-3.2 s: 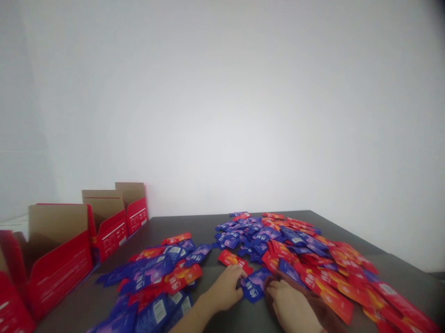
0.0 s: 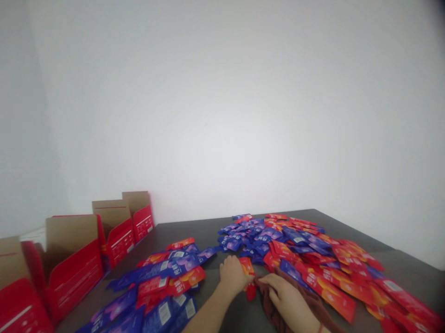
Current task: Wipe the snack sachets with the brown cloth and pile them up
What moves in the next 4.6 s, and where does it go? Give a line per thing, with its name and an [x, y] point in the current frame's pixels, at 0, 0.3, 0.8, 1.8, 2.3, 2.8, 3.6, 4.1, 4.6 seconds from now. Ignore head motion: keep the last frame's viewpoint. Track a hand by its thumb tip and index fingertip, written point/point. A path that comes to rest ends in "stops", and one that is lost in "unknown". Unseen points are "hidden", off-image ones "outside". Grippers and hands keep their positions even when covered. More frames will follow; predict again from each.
brown cloth: [293, 298] [293, 293] [292, 291] [278, 288] [296, 289] [301, 293] [295, 291] [301, 293] [306, 293]
red-orange snack sachet: [248, 275] [248, 272] [254, 289] [243, 289] [252, 290] [254, 289] [252, 290] [254, 289] [256, 283]
left hand: [253, 279]/[241, 264] [248, 276]/[246, 267] [250, 296]/[251, 281] [241, 299]/[246, 288] [243, 296]/[246, 285] [239, 297]/[247, 284] [242, 296]/[246, 282] [242, 296]/[247, 281] [240, 282]/[242, 278]
right hand: [270, 291]/[256, 284] [275, 280]/[261, 271] [271, 292]/[259, 284] [249, 293]/[237, 290] [276, 294]/[263, 281] [282, 302]/[267, 289] [268, 296]/[256, 280] [277, 296]/[268, 281] [286, 293]/[276, 290]

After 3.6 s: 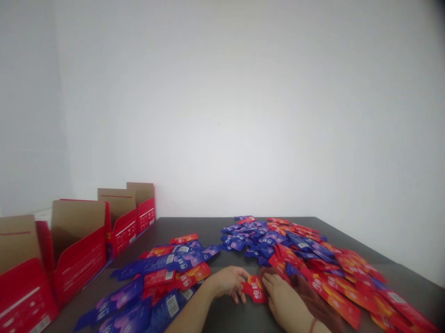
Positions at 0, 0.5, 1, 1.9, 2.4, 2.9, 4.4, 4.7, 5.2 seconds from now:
brown cloth: [300, 294] [306, 297] [311, 298] [303, 299] [300, 297] [305, 295] [297, 300] [313, 301] [309, 299]
red-orange snack sachet: [258, 290] [260, 289] [262, 283] [258, 281] [252, 284] [254, 285] [246, 286] [258, 292] [236, 271]
left hand: [248, 295]/[251, 281] [247, 295]/[251, 281] [245, 281]/[247, 277] [251, 294]/[254, 275] [236, 282]/[242, 277] [235, 282]/[246, 279] [240, 280]/[247, 276] [249, 287]/[251, 275] [236, 283]/[240, 260]
right hand: [273, 297]/[260, 281] [282, 298]/[273, 282] [291, 296]/[280, 292] [272, 271]/[262, 265] [258, 278]/[254, 281] [265, 284]/[260, 290] [253, 299]/[240, 294] [283, 301]/[270, 290] [282, 302]/[272, 288]

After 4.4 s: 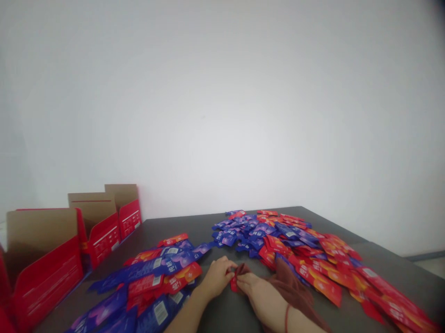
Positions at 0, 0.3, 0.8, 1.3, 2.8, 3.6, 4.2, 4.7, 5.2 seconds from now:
brown cloth: [286, 289] [301, 287] [297, 286] [297, 291] [300, 288] [299, 286] [284, 284] [282, 285] [291, 287]
red-orange snack sachet: [238, 282] [249, 286] [226, 268] [137, 273] [114, 285] stops
red-orange snack sachet: [268, 260] [268, 260] [268, 260] [268, 260] [240, 277] [254, 276] [249, 277] stops
left hand: [232, 276]/[239, 271] [240, 282]/[242, 270] [228, 280]/[232, 256] [178, 255]/[178, 248] [238, 276]/[250, 266] [242, 283]/[239, 273] [238, 284]/[238, 276] [234, 278]/[240, 279] [235, 280]/[240, 280]
right hand: [245, 294]/[232, 290] [273, 291]/[261, 282] [272, 292]/[263, 280] [272, 296]/[259, 282] [275, 297]/[265, 296] [273, 272]/[258, 261] [247, 285]/[237, 280] [257, 300]/[248, 287] [256, 291]/[247, 280]

